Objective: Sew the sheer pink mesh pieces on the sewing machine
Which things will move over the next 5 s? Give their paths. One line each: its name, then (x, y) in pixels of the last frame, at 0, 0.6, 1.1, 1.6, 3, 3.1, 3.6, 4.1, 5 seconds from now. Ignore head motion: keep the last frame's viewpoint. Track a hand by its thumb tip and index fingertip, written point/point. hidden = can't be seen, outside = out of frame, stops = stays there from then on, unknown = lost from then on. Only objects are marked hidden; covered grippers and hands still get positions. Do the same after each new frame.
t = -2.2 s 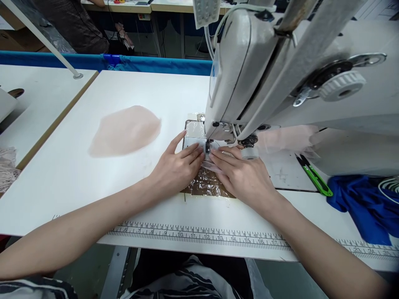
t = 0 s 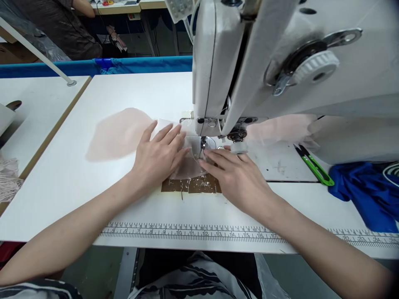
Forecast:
sheer pink mesh piece: (187, 152) (198, 146) (198, 147) (198, 147) (199, 149) (199, 149) (198, 147) (198, 145) (197, 143)
left hand: (191, 150)/(190, 137) (204, 169)/(204, 155) (206, 174)/(204, 153) (206, 173)/(203, 152) (198, 167)/(202, 157) (198, 167)/(203, 157) (198, 166)/(203, 156) (198, 167)/(203, 160) (199, 166)/(201, 157)
right hand: (222, 166)/(201, 160) (224, 160)/(207, 154) (222, 158)/(206, 147) (222, 159)/(206, 146) (211, 164)/(207, 168) (211, 164)/(207, 167) (212, 161)/(208, 165) (209, 163)/(206, 161) (207, 160)/(205, 155)

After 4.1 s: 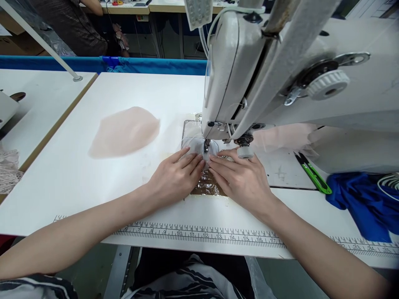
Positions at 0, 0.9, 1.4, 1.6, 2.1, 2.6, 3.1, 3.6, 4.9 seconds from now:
sheer pink mesh piece: (202, 148) (201, 145) (200, 141) (199, 139) (184, 148) (142, 208) (116, 127) (131, 133) (124, 134)
left hand: (201, 169)/(206, 162) (203, 168)/(204, 159) (205, 163)/(204, 150) (202, 161)/(203, 148) (176, 158)/(174, 166) (139, 194)/(148, 184) (107, 100)/(113, 105) (119, 115)/(123, 109) (210, 197)/(217, 205)
right hand: (213, 166)/(209, 164) (211, 163)/(209, 157) (213, 161)/(211, 153) (214, 162)/(213, 153) (211, 169)/(205, 157) (162, 193)/(166, 203) (128, 112)/(135, 115) (152, 122)/(151, 110) (257, 192)/(257, 196)

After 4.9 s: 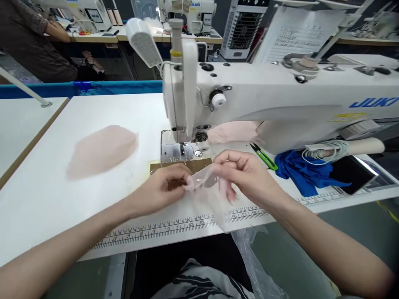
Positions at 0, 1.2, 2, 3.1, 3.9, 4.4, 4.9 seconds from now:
sheer pink mesh piece: (209, 193) (175, 204) (180, 197) (179, 198) (181, 203) (186, 189) (188, 184)
left hand: (186, 187)/(192, 191) (181, 161)/(187, 156) (177, 169)/(184, 169) (179, 169)/(180, 170) (179, 176)/(180, 180) (180, 173)/(184, 170) (183, 172)/(187, 163)
right hand: (211, 169)/(214, 174) (181, 173)/(187, 174) (185, 169)/(183, 169) (185, 169)/(180, 170) (186, 172)/(184, 177) (187, 160)/(187, 163) (191, 162)/(188, 158)

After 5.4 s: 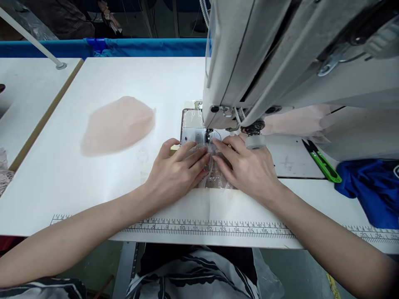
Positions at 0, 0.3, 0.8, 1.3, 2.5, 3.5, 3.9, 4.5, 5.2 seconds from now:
right hand: (217, 154)/(215, 140) (216, 155)/(211, 139) (217, 153)/(211, 138) (219, 154)/(214, 145) (219, 151)/(215, 142) (218, 153)/(210, 142) (217, 152)/(208, 139) (219, 151)/(213, 140) (227, 152)/(218, 147)

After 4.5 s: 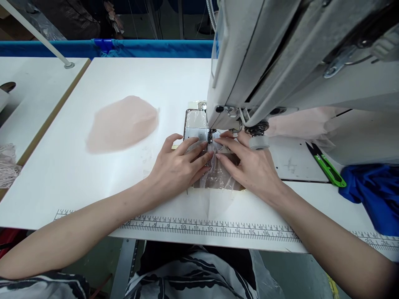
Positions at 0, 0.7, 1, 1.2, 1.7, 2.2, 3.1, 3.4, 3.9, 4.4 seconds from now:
sheer pink mesh piece: (212, 175) (214, 174) (214, 174) (214, 174) (213, 174) (212, 173) (212, 174) (211, 172) (213, 166) (215, 156)
left hand: (208, 163)/(214, 152) (210, 163)/(215, 152) (210, 162)/(216, 152) (210, 162)/(216, 151) (210, 161)/(216, 151) (209, 160)/(215, 149) (186, 194)/(196, 192) (194, 167)/(200, 180) (194, 168)/(204, 177) (208, 159)/(198, 169)
right hand: (221, 152)/(215, 141) (229, 153)/(220, 148) (229, 152)/(220, 149) (230, 153)/(220, 148) (231, 152)/(220, 147) (230, 149)/(221, 146) (230, 187)/(234, 196) (228, 187)/(217, 178) (224, 178)/(229, 188) (236, 156)/(220, 154)

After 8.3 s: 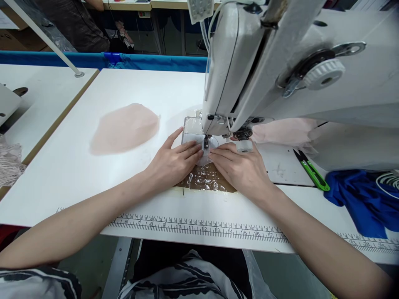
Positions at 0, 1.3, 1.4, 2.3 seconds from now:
sheer pink mesh piece: (202, 144) (202, 154) (202, 154) (207, 163)
left hand: (196, 159)/(207, 155) (201, 166)/(195, 155) (199, 161)/(195, 156) (202, 165)/(210, 154)
right hand: (218, 155)/(211, 157) (223, 154)/(209, 151) (221, 157)/(207, 157) (228, 159)/(213, 154)

